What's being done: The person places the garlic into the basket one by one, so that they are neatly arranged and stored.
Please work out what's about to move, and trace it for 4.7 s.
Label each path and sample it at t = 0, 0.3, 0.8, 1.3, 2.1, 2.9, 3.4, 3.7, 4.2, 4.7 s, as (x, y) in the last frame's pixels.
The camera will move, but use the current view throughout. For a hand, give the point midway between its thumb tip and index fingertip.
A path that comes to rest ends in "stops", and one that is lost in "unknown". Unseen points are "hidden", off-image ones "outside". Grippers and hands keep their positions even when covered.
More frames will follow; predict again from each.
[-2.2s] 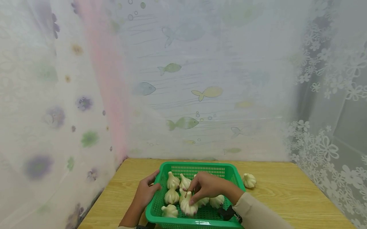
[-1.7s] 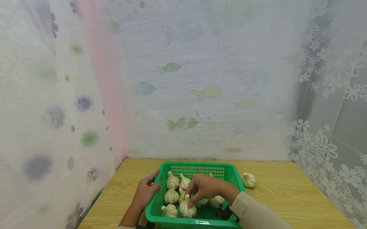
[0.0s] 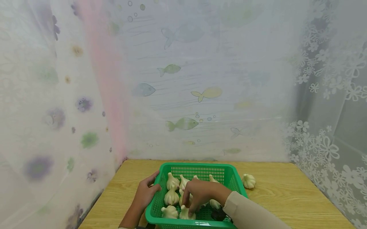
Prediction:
right hand: (184, 212) (184, 212) (184, 207) (191, 193) (214, 175) (248, 164) (249, 173) (247, 176) stops

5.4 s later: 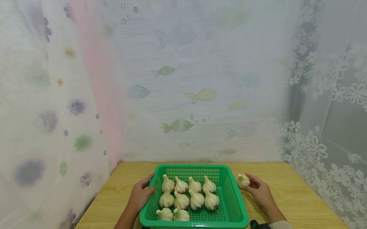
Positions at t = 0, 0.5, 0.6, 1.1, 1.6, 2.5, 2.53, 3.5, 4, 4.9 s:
white garlic bulb: (243, 181) (243, 182) (243, 181) (244, 180) (245, 178) (242, 168) (241, 168) (229, 164) (218, 170) (203, 184)
right hand: (242, 179) (242, 179) (242, 179) (242, 178) (244, 176) (241, 167) (241, 166) (227, 162) (215, 170) (203, 183)

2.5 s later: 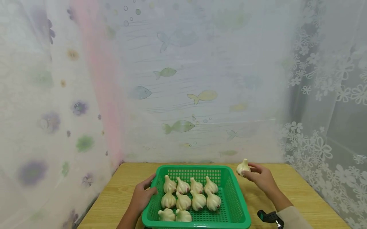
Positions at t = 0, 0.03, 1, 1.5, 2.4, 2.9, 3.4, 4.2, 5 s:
white garlic bulb: (243, 169) (243, 169) (231, 165) (219, 171) (205, 185) (200, 197) (199, 208) (199, 214) (198, 215)
right hand: (243, 168) (242, 167) (229, 162) (216, 170) (205, 183) (201, 193) (201, 204) (199, 212) (199, 214)

